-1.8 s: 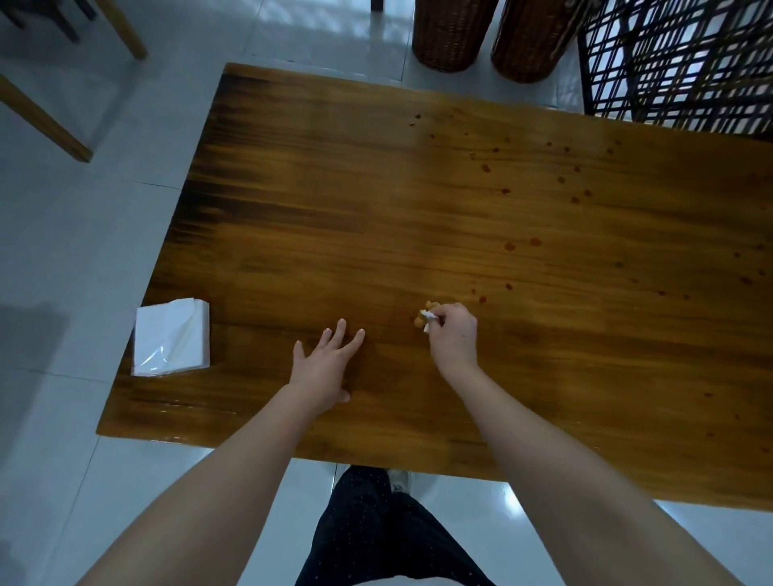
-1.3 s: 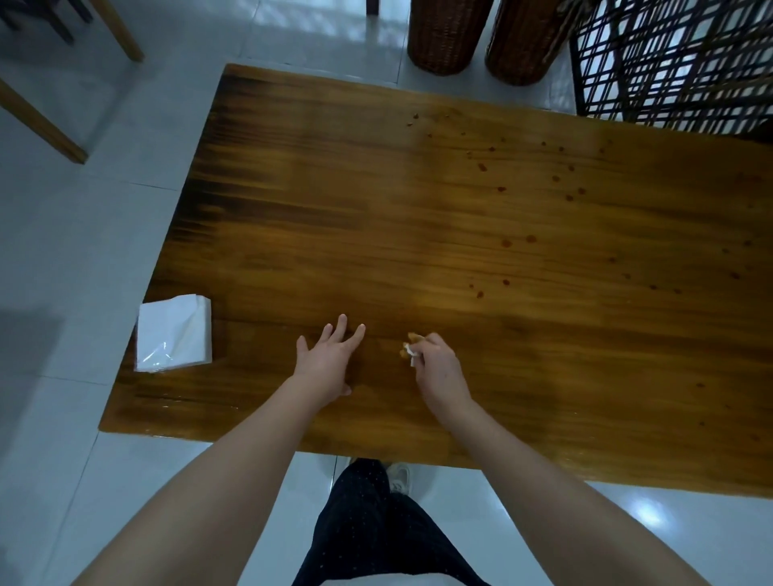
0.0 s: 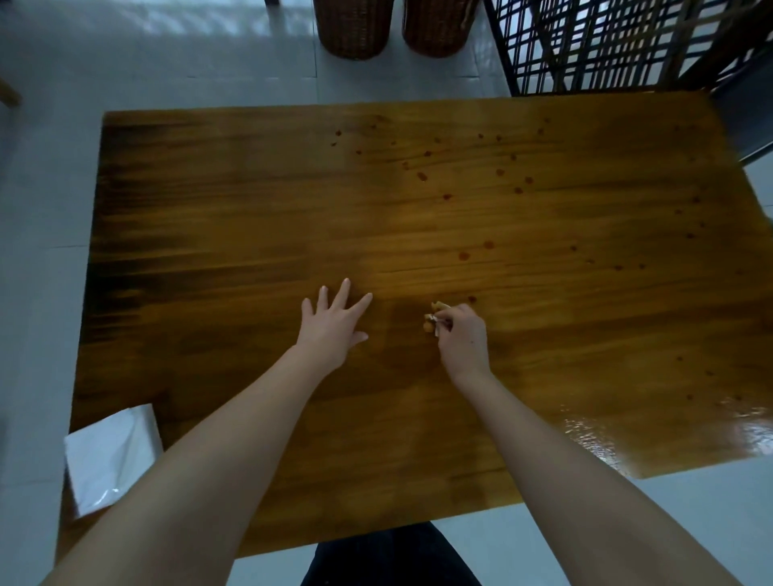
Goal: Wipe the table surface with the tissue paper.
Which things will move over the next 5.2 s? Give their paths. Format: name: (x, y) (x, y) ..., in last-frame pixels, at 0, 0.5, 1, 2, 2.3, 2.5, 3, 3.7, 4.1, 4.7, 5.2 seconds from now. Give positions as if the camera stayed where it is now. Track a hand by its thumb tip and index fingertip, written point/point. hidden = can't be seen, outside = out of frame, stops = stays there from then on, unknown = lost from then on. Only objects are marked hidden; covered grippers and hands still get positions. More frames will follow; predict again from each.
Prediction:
crumpled stained tissue: (434, 318) (482, 299) (434, 306) (471, 245) (449, 246) (450, 209) (439, 213) (527, 309) (668, 367) outside outside
left hand: (364, 330)/(370, 288) (372, 314)/(375, 265) (370, 315)/(374, 265) (385, 259)/(380, 209) (379, 251)/(373, 202) (376, 252)/(372, 202) (377, 251)/(373, 202) (427, 314)/(430, 260) (546, 345)/(561, 286) outside outside
right hand: (445, 320)/(438, 311) (491, 300)/(486, 294) (442, 313)/(437, 302) (475, 250)/(470, 243) (456, 246)/(453, 237) (459, 208)/(454, 206) (446, 214)/(439, 213) (533, 320)/(534, 307) (669, 383)/(671, 369) outside outside

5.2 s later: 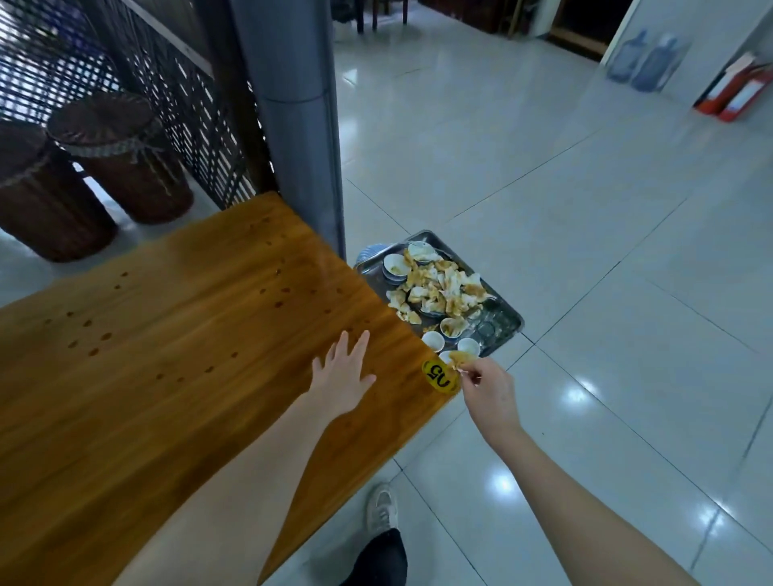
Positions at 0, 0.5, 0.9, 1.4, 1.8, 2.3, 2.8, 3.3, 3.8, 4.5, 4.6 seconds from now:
crumpled stained tissue: (459, 361) (472, 313) (471, 292) hidden hidden hidden hidden hidden hidden hidden hidden
left hand: (373, 372)/(364, 326) (414, 315)/(407, 282) (416, 292)/(400, 263) (382, 309)/(350, 287) (302, 416)/(252, 403) outside outside unknown
right hand: (464, 374)/(459, 372) (478, 317)/(471, 318) (478, 290)/(475, 290) (437, 280)/(427, 272) (353, 348)/(339, 338) outside outside outside outside outside outside

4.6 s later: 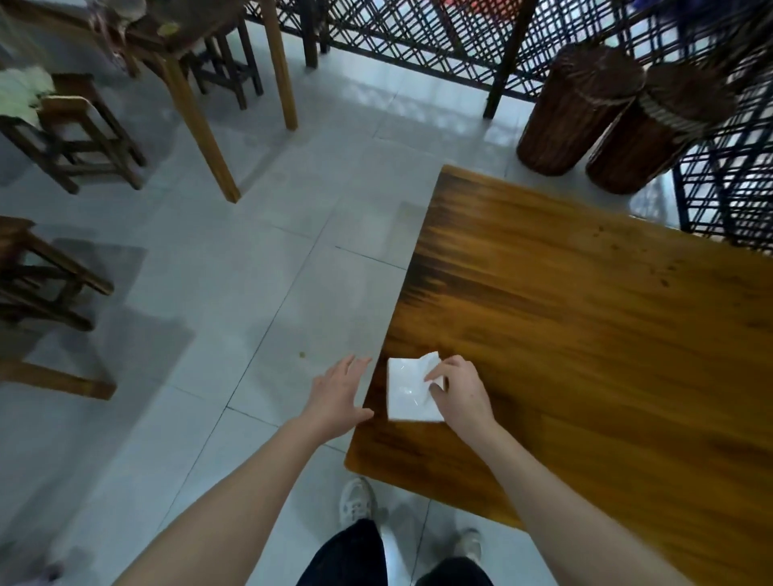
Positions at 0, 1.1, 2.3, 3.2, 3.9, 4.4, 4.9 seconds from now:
plastic pack of white tissues: (413, 389) (412, 387) (409, 385) (413, 380) (400, 377) stops
white tissue sheet: hidden hidden (439, 358) (516, 420) (697, 465) (672, 468) (642, 460)
left hand: (374, 408)/(366, 351) (394, 421)/(393, 362) (403, 411)/(397, 350) (415, 419)/(411, 341) (496, 444)/(497, 371) (547, 475)/(544, 397) (559, 462)/(560, 388)
right hand: (429, 382)/(424, 379) (431, 368)/(422, 367) (452, 361)/(446, 364) (555, 420)/(556, 405) (725, 462)/(727, 445) (683, 456)/(676, 440) (657, 466)/(654, 444)

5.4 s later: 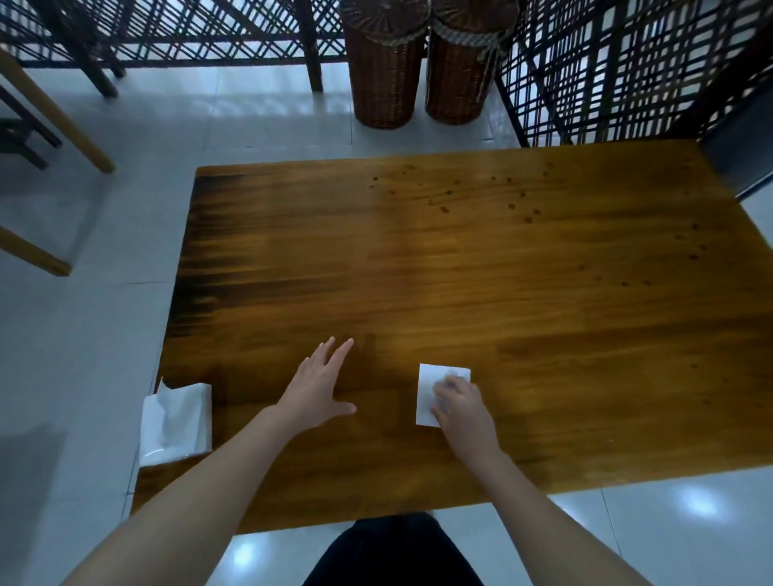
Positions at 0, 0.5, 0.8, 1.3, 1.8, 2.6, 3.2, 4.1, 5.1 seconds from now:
white tissue sheet: (438, 393) (461, 382) (512, 355) (491, 359) (480, 299) (455, 264) (468, 217) (427, 199) (451, 182)
left hand: (356, 405)/(349, 334) (382, 390)/(372, 324) (393, 373)/(382, 311) (401, 363)/(389, 306) (389, 328)/(377, 272) (373, 277)/(368, 222) (365, 254)/(368, 207) stops
right hand: (434, 401)/(434, 386) (470, 381)/(461, 382) (523, 360)/(514, 355) (497, 371)/(489, 356) (488, 302)/(476, 309) (459, 266)/(453, 266) (471, 215)/(468, 215) (427, 196)/(426, 193) (455, 182)/(453, 180)

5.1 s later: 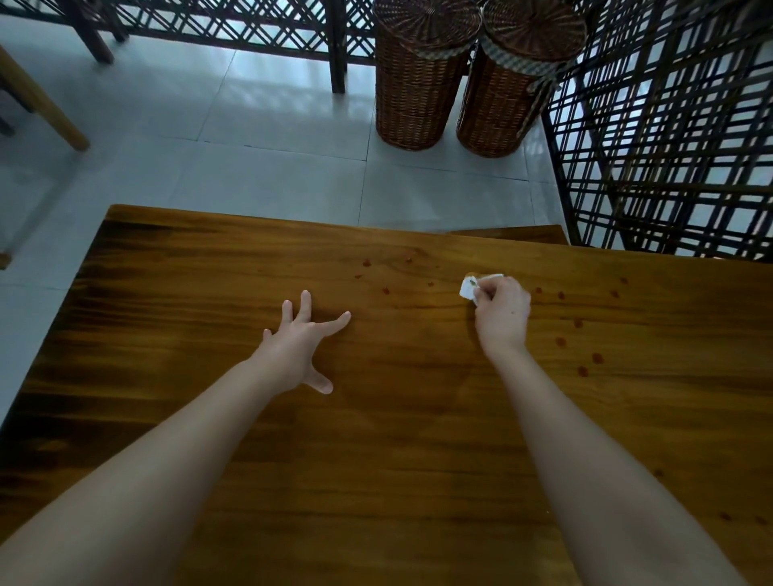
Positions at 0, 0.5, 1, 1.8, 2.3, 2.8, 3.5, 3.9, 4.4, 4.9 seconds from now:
white tissue sheet: (475, 286) (422, 281) (386, 303) (364, 281) (354, 271) (368, 246) (411, 255) (412, 286) (451, 363) (572, 482)
left hand: (326, 387)/(346, 307) (328, 387)/(347, 308) (326, 388)/(347, 309) (324, 383)/(346, 307) (324, 382)/(346, 306) (327, 380)/(346, 305) (326, 381)/(347, 304) (326, 381)/(346, 304) (347, 412)/(361, 343) (385, 504)/(420, 421)
right hand: (481, 289)/(478, 284) (430, 282)/(424, 277) (387, 307)/(382, 303) (367, 283)/(363, 273) (361, 276)/(354, 265) (377, 244)/(370, 237) (422, 256)/(416, 249) (422, 291)/(414, 279) (459, 372)/(453, 360) (577, 496)/(573, 478)

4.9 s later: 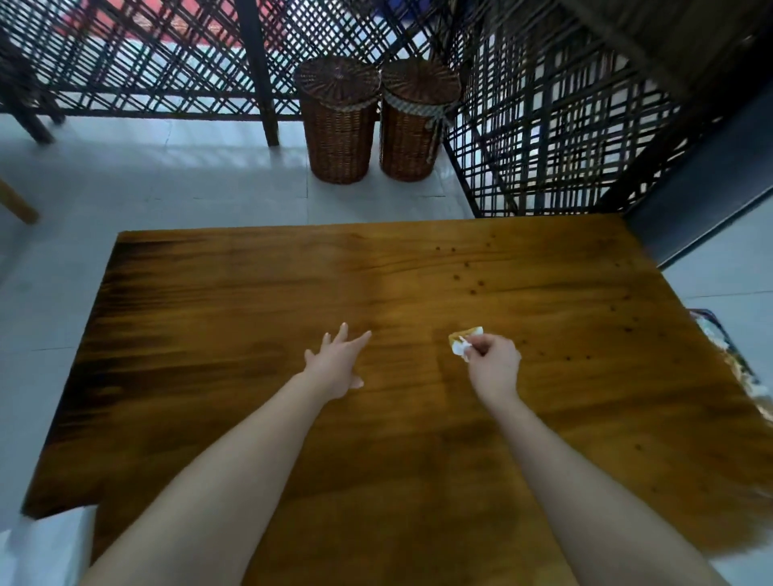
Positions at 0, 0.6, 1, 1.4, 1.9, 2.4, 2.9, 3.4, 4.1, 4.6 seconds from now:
white tissue sheet: (464, 342) (588, 384) (590, 374) (544, 337) (487, 308) (471, 302) (473, 281) (454, 266) (451, 265) (432, 248)
left hand: (354, 380)/(368, 328) (454, 443)/(456, 384) (470, 441)/(467, 382) (447, 394)/(444, 342) (420, 337)/(422, 291) (421, 329)/(423, 280) stops
right hand: (467, 349)/(465, 340) (597, 394)/(591, 381) (598, 379)/(592, 369) (551, 341)/(546, 333) (494, 310)/(489, 305) (478, 301)/(473, 298) (475, 284)/(472, 280) (461, 262)/(457, 259) (456, 263)/(449, 263) (437, 247)/(432, 247)

